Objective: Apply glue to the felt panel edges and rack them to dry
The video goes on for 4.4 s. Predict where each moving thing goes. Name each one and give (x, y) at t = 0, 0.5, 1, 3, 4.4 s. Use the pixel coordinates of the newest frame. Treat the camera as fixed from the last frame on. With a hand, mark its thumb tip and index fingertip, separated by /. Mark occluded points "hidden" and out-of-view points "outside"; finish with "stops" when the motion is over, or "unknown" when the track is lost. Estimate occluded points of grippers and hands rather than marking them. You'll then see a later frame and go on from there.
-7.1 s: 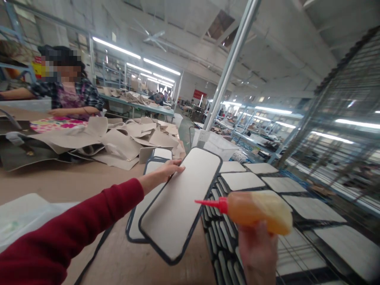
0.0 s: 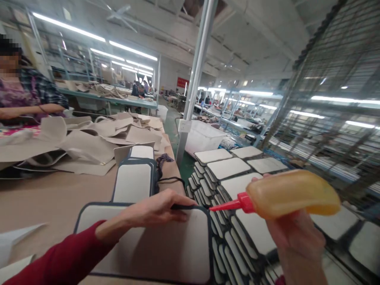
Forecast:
glue squeeze bottle with red nozzle: (286, 196) (301, 229) (296, 231) (280, 239) (262, 224)
white felt panel with dark border: (148, 245) outside outside (106, 274) (133, 260)
left hand: (187, 220)/(201, 216) (191, 272)/(219, 266) (185, 265)/(205, 255) (167, 211)/(182, 206) (166, 187)/(170, 181)
right hand: (299, 202)/(289, 176) (319, 247)/(291, 192) (309, 247)/(291, 201) (264, 251)/(269, 233) (252, 233)/(261, 230)

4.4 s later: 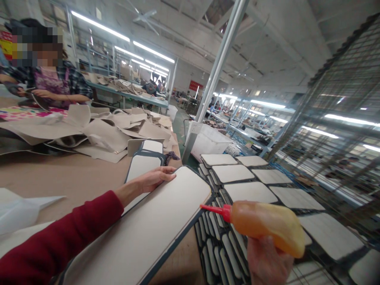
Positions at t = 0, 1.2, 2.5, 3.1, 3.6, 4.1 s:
glue squeeze bottle with red nozzle: (262, 223) (238, 208) (251, 193) (246, 207) (244, 215) hidden
white felt panel with dark border: (145, 234) (159, 225) (163, 223) (165, 221) (166, 215) (162, 206)
left hand: (179, 178)/(181, 174) (179, 167)/(176, 166) (186, 169)/(183, 167) (183, 167)/(180, 166) (180, 164)/(180, 164) (172, 161)/(172, 161)
right hand: (252, 230)/(261, 229) (243, 212)/(246, 200) (255, 196)/(259, 189) (251, 211)/(252, 199) (248, 219)/(250, 205) unknown

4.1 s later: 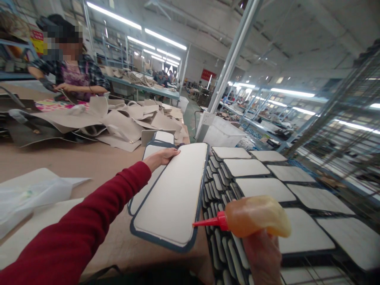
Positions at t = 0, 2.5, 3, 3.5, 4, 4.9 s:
glue squeeze bottle with red nozzle: hidden (223, 198) (220, 205) (246, 216) (273, 186) (272, 204)
white felt panel with dark border: (173, 194) hidden (192, 181) (175, 182) (163, 193) (160, 187)

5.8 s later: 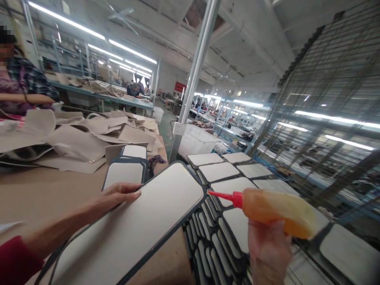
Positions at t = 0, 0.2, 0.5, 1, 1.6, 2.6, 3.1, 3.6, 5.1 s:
glue squeeze bottle with red nozzle: (274, 210) (269, 207) (264, 207) (261, 210) (254, 212) (243, 215) (240, 218) (232, 224) (263, 226)
white felt panel with dark border: (134, 230) (133, 229) (133, 228) (137, 225) (142, 224) (161, 211) (169, 196) (170, 185) (171, 235)
left hand: (144, 194)/(152, 191) (143, 195)/(152, 193) (142, 196)/(153, 192) (145, 195)/(155, 191) (149, 191)/(158, 188) (166, 176)/(168, 175) (173, 167)/(171, 167) (170, 162)/(169, 162) (174, 203)/(173, 199)
right hand: (277, 214)/(286, 204) (273, 212)/(282, 203) (267, 211)/(277, 204) (264, 213)/(270, 208) (256, 215)/(264, 209) (240, 220)/(248, 205) (239, 222)/(244, 212) (233, 228)/(239, 222) (270, 229)/(271, 221)

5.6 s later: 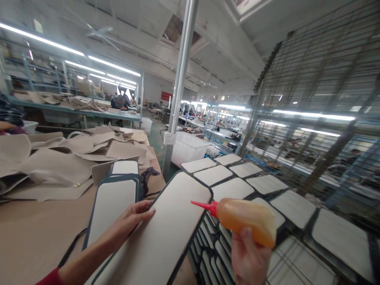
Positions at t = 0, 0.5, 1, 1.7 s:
glue squeeze bottle with red nozzle: (245, 220) (227, 233) (212, 243) (253, 222)
white felt panel with dark border: (161, 235) (156, 226) (173, 230) (192, 235)
left hand: (157, 209)/(161, 206) (158, 200)/(161, 198) (177, 202)/(178, 200) (197, 205)/(196, 205)

